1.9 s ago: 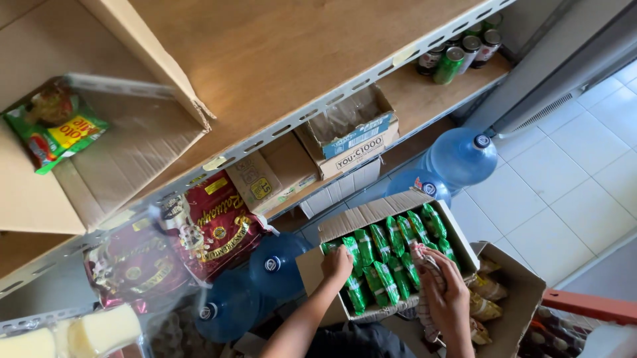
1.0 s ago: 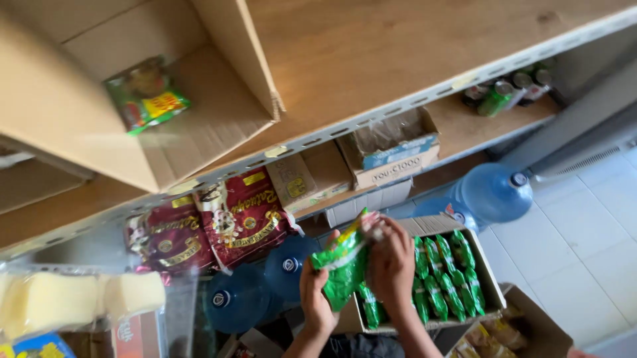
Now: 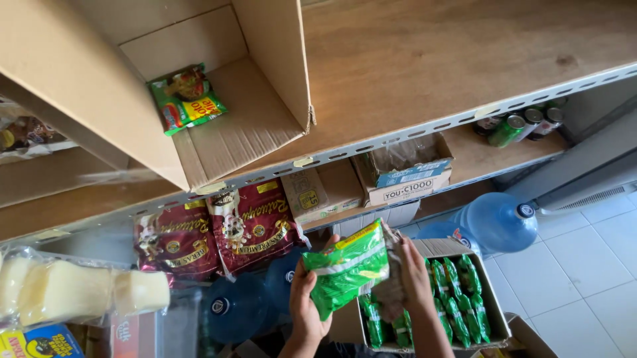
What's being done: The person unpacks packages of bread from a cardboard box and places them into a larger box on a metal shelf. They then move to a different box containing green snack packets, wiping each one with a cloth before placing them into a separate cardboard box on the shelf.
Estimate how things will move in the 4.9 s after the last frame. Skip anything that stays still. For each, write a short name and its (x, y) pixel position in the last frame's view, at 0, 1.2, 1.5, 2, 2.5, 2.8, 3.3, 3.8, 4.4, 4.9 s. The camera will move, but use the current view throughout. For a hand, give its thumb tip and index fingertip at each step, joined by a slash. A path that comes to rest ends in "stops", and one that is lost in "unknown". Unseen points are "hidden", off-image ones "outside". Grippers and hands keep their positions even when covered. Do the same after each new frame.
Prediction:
patterned wiping cloth: (391, 271) (315, 312) (369, 254) (364, 249) (354, 260) (315, 297) (315, 303) (330, 267) (376, 279) (365, 257)
green noodle packet: (346, 268) (318, 263) (338, 295) (344, 295) (328, 291) (300, 265) (305, 263) (307, 276) (335, 255) (351, 295)
left hand: (314, 276)/(323, 249) (291, 270)/(330, 257) (319, 293)/(332, 265) (331, 285)/(345, 251) (309, 288)/(324, 259) (276, 276)/(306, 256) (276, 282)/(302, 261) (290, 287)/(306, 267) (316, 264)/(301, 232) (337, 286)/(339, 240)
right hand: (404, 245)/(395, 238) (319, 335)/(306, 321) (368, 260)/(367, 239) (360, 254)/(361, 234) (351, 261)/(349, 241) (327, 305)/(319, 287) (322, 316)/(311, 301) (327, 282)/(321, 261) (366, 277)/(377, 249) (362, 263)/(362, 241)

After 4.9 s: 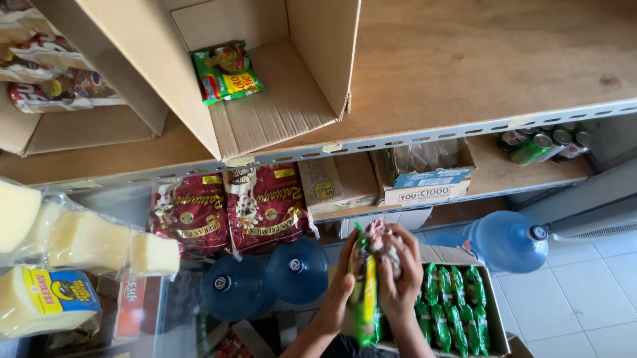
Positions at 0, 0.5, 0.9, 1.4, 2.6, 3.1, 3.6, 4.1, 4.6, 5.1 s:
patterned wiping cloth: (384, 251) (377, 248) (356, 280) (392, 273) (386, 269) (408, 277) (427, 283) (451, 302) (405, 329) (404, 323)
green noodle packet: (365, 285) (343, 277) (336, 261) (361, 251) (312, 208) (295, 47) (289, 69) (292, 61) (278, 60) (278, 60)
left hand: (354, 274)/(359, 231) (323, 263)/(345, 251) (318, 270)/(354, 266) (319, 257)/(308, 222) (305, 228)/(295, 198) (281, 55)/(261, 29) (307, 86)/(296, 53) (305, 88)/(298, 52) (378, 284)/(377, 257) (379, 299)/(380, 274)
right hand: (381, 256)/(383, 235) (376, 247)/(378, 226) (349, 289)/(356, 273) (367, 286)/(390, 254) (391, 291)/(394, 272) unknown

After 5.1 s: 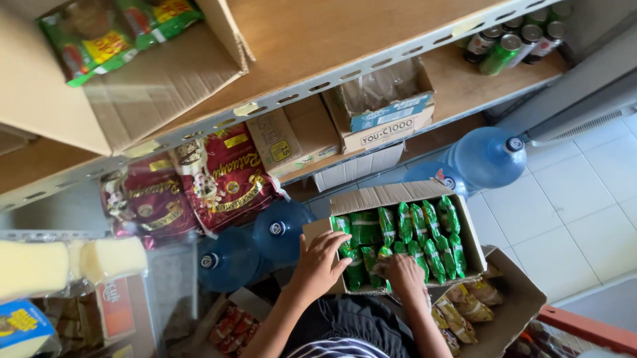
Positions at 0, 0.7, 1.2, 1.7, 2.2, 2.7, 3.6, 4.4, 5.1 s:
patterned wiping cloth: (388, 271) (311, 271) (264, 236) (259, 213) (269, 213) (317, 236) (270, 258) (252, 276) (276, 238)
green noodle packet: (341, 235) (294, 256) (276, 270) (275, 265) (286, 263) (253, 271) (272, 274) (248, 252) (244, 262)
left hand: (349, 260)/(346, 235) (269, 255)/(302, 234) (247, 266)/(280, 239) (243, 263)/(273, 236) (253, 261)/(285, 231) (205, 284)/(248, 231) (244, 278)/(266, 234) (222, 285)/(245, 237) (219, 286)/(236, 247)
right hand: (381, 266)/(387, 264) (318, 288)/(300, 261) (280, 257)/(249, 237) (278, 238)/(248, 210) (287, 236)/(259, 210) (323, 242)/(317, 220) (266, 277)/(256, 256) (262, 286)/(244, 268) (281, 255)/(273, 230)

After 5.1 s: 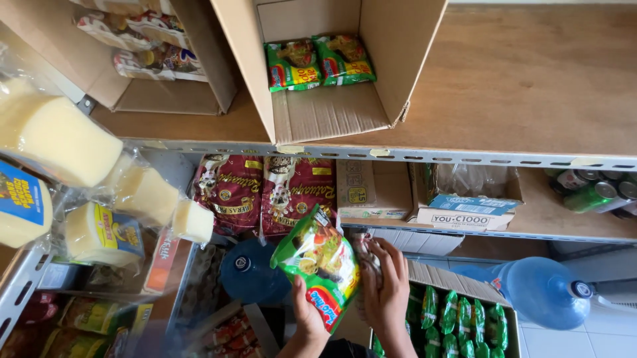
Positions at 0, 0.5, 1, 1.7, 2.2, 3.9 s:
patterned wiping cloth: (366, 257) (356, 252) (364, 257) (357, 290) (346, 298) (474, 330)
green noodle packet: (318, 266) (336, 270) (325, 265) (351, 284) (338, 271) (302, 62)
left hand: (295, 276)/(313, 251) (305, 280)/(328, 251) (307, 267)/(309, 246) (325, 260)/(364, 262) (304, 251)/(355, 239) (334, 63)/(292, 33)
right hand: (363, 273)/(368, 249) (360, 268)/(352, 243) (365, 276)/(362, 251) (351, 298)/(359, 275) (347, 316)/(346, 286) (475, 354)/(491, 332)

